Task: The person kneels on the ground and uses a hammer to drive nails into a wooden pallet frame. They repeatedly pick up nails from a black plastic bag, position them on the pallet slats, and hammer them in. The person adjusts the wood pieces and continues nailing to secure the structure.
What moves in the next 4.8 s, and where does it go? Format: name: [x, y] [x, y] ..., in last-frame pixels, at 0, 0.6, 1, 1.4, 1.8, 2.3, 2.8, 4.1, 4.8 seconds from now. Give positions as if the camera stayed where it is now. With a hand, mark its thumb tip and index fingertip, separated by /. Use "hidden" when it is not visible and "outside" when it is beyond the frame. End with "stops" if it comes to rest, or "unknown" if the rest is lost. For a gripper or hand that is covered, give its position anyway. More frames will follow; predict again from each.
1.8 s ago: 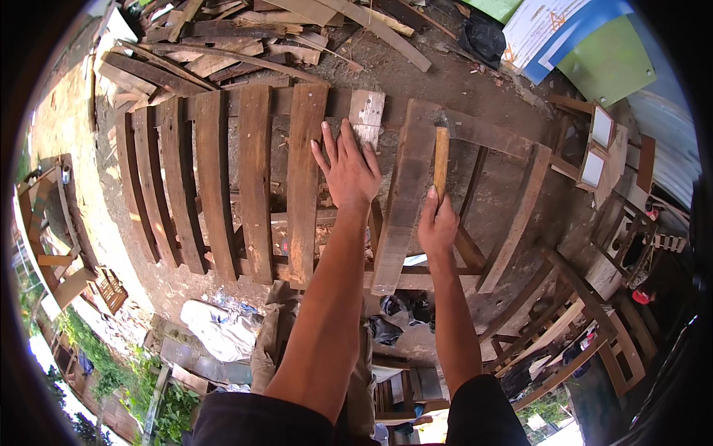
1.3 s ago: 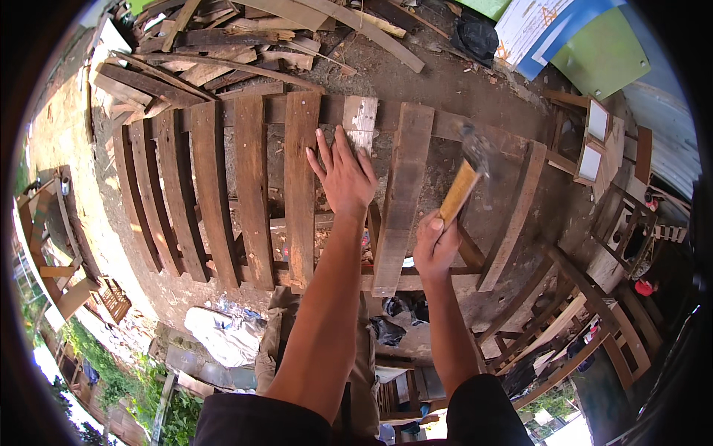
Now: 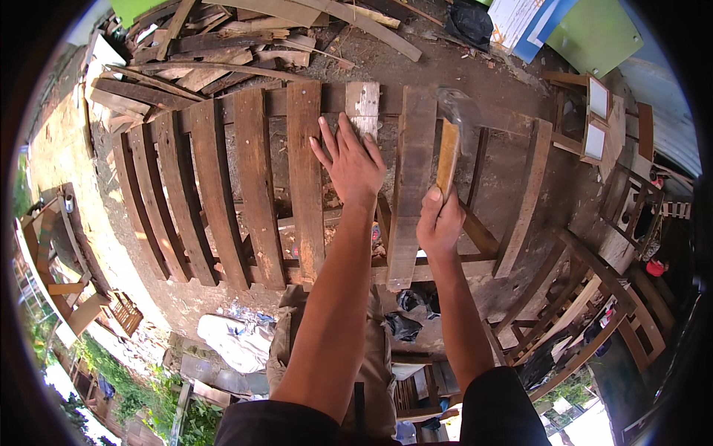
claw hammer with wooden handle: [448, 154] [447, 318] [390, 372] [376, 360] [378, 345] [386, 330] [398, 334] [419, 330] [430, 276]
left hand: [365, 136]/[338, 115] [367, 163]/[344, 133] [319, 320]/[318, 315] [358, 310]/[353, 304] [394, 281]/[389, 274] [410, 296]/[412, 294] [413, 292]/[414, 289] [401, 172]/[396, 169] [409, 84]/[403, 83]
right hand: [426, 182]/[426, 187] [415, 325]/[402, 332] [376, 371]/[364, 379] [364, 359]/[354, 364] [372, 343]/[363, 348] [386, 327]/[377, 328] [399, 330]/[390, 330] [395, 337]/[382, 339] [406, 298]/[400, 298]

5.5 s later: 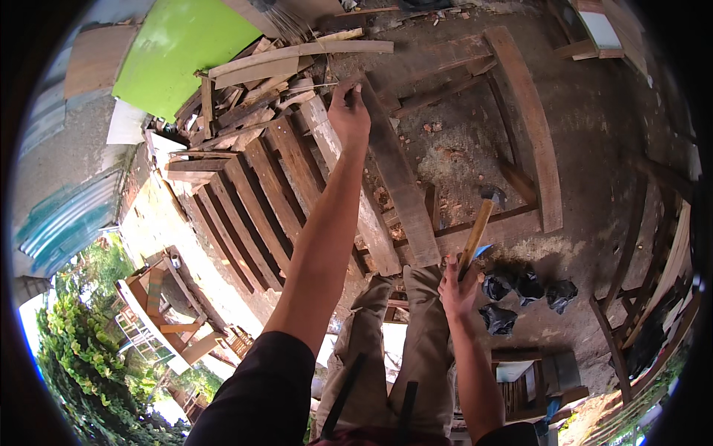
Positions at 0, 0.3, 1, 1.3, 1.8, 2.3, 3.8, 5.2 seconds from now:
claw hammer with wooden handle: [477, 231] [472, 226] [400, 108] [385, 105] [388, 108] [393, 109] [399, 114] [472, 124]
left hand: [357, 87]/[354, 83] [357, 88]/[354, 85] [365, 85]/[359, 81] [366, 88]/[360, 84] [365, 88]/[361, 83] [369, 84]/[364, 82] [351, 145]/[325, 143] [349, 152]/[321, 150]
right hand: [453, 258]/[451, 267] [449, 254]/[448, 265] [409, 148]/[416, 157] [397, 136]/[413, 147] [402, 139]/[419, 148] [401, 140]/[418, 151] [400, 153]/[412, 160] [432, 147]/[431, 163]

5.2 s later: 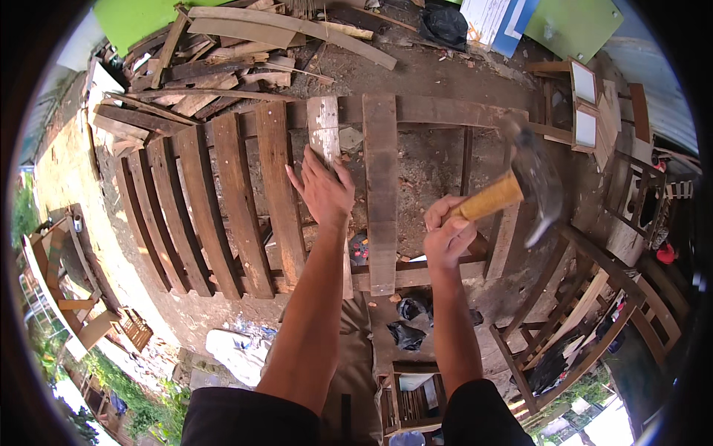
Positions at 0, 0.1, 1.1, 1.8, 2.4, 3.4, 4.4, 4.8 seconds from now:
claw hammer with wooden handle: [492, 198] [495, 217] [449, 146] [447, 165] [427, 150] [439, 287] [377, 301] [390, 319]
wide grey-brown wooden slat: [381, 194] [381, 194] [381, 194] [381, 194] [381, 194] [381, 194] [376, 199] [372, 183]
left hand: [336, 161]/[305, 147] [338, 160]/[307, 146] [339, 158]/[307, 143] [341, 160]/[310, 145] [343, 160]/[311, 144] [371, 164]/[340, 134] [403, 214]/[397, 184] [400, 214]/[386, 181]
right hand: [454, 205]/[435, 211] [450, 212]/[431, 211] [434, 187]/[422, 202] [431, 198]/[419, 210] [412, 188]/[409, 196] [429, 320]/[408, 328] [368, 324]/[371, 324] [379, 334]/[381, 333]

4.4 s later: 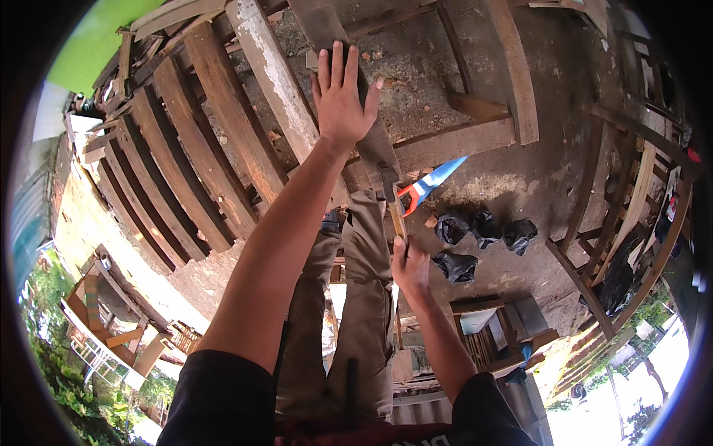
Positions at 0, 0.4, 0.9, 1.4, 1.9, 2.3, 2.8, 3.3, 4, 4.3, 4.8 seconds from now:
claw hammer with wooden handle: [396, 214] [415, 228] [427, 228] [429, 209] [464, 201] [454, 233] [401, 226] hidden hidden hidden hidden
short wooden beam with white paint stripe: hidden hidden hidden hidden hidden hidden hidden [292, 192] [300, 197] [291, 232] [277, 315]
wide grey-brown wooden slat: [351, 89] [344, 76] [342, 69] [341, 63] [340, 135] stops
left hand: [378, 82]/[354, 49] [377, 86]/[339, 50] [375, 97]/[319, 78] [378, 98]/[323, 81] [353, 167]/[349, 142] [345, 162]/[345, 148] [342, 153]/[343, 145] [276, 231]/[279, 227] [298, 196]/[279, 184] [246, 252]/[235, 239] [256, 322]/[220, 300]
right hand: [391, 245]/[398, 248] [404, 251]/[410, 252] [401, 252]/[406, 258] [407, 235]/[411, 244] [442, 221]/[439, 230] [426, 251]/[423, 259] [400, 237]/[408, 238] [386, 196]/[394, 181] [339, 184]/[333, 160] [367, 214]/[361, 195] [348, 253]/[351, 247]

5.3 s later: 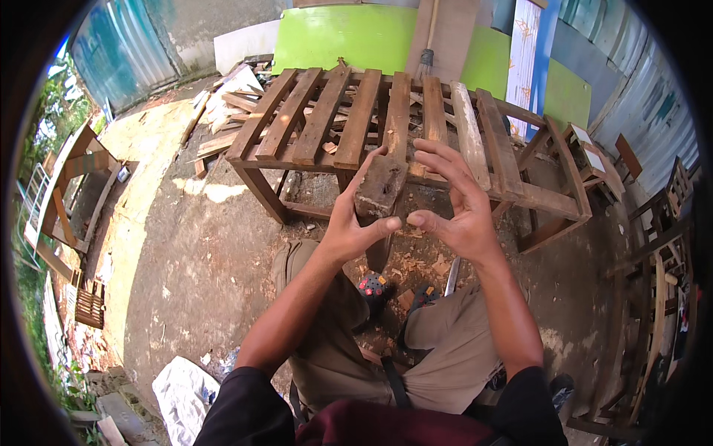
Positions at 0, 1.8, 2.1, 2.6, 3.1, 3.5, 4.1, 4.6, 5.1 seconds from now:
short wooden beam with white paint stripe: [381, 206] [386, 230] [387, 232] [344, 219] [336, 208] [349, 184] [314, 209] [331, 210] [319, 206]
left hand: [405, 225]/[379, 153] [382, 185]/[372, 172] [385, 184]/[379, 176] [263, 155]/[274, 151] [276, 154]/[282, 161] [285, 157]/[302, 153] [205, 210]/[254, 161] [208, 208]/[252, 158] [210, 203]/[255, 155]
right hand: [408, 213]/[417, 158] [410, 216]/[384, 212] [413, 209]/[386, 215] [450, 188]/[439, 207] [420, 248]/[422, 236] [435, 229]/[447, 205] [411, 271]/[419, 219] [414, 263]/[423, 216] [411, 269]/[421, 218]

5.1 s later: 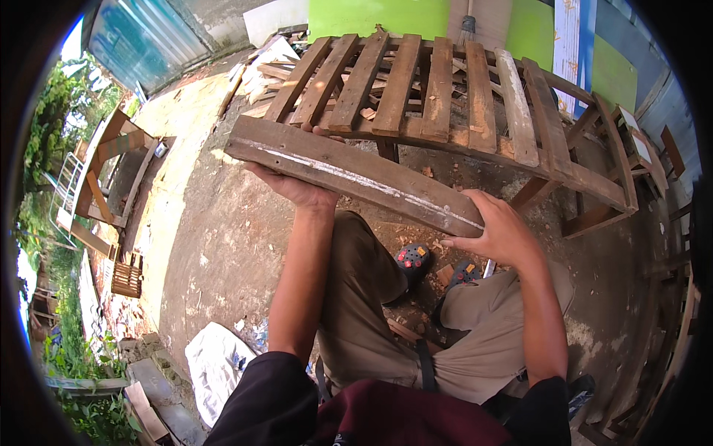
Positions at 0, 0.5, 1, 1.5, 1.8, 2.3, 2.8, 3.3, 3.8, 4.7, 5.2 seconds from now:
short wooden beam with white paint stripe: [354, 175] [354, 177] [388, 169] [386, 176] [383, 186] [373, 180] [386, 183] [404, 167] [445, 149] [438, 149] [438, 175]
left hand: [241, 174]/[287, 123] [255, 166]/[318, 123] [297, 150]/[374, 119] [288, 145]/[357, 116] [254, 165]/[301, 116] [243, 169]/[285, 122] [240, 173]/[292, 123] [255, 151]/[294, 105] [316, 121]/[344, 101] [298, 143]/[334, 109] [286, 139]/[315, 124]
right hand: [451, 246]/[465, 192] [463, 202]/[472, 197] [396, 240]/[407, 170] [441, 196]/[461, 157] [491, 183]/[493, 200] [456, 225]/[476, 201] [482, 185]/[477, 200] [522, 154]/[499, 173] [597, 164]/[565, 157] [587, 181]/[556, 162] [607, 215]/[570, 179]

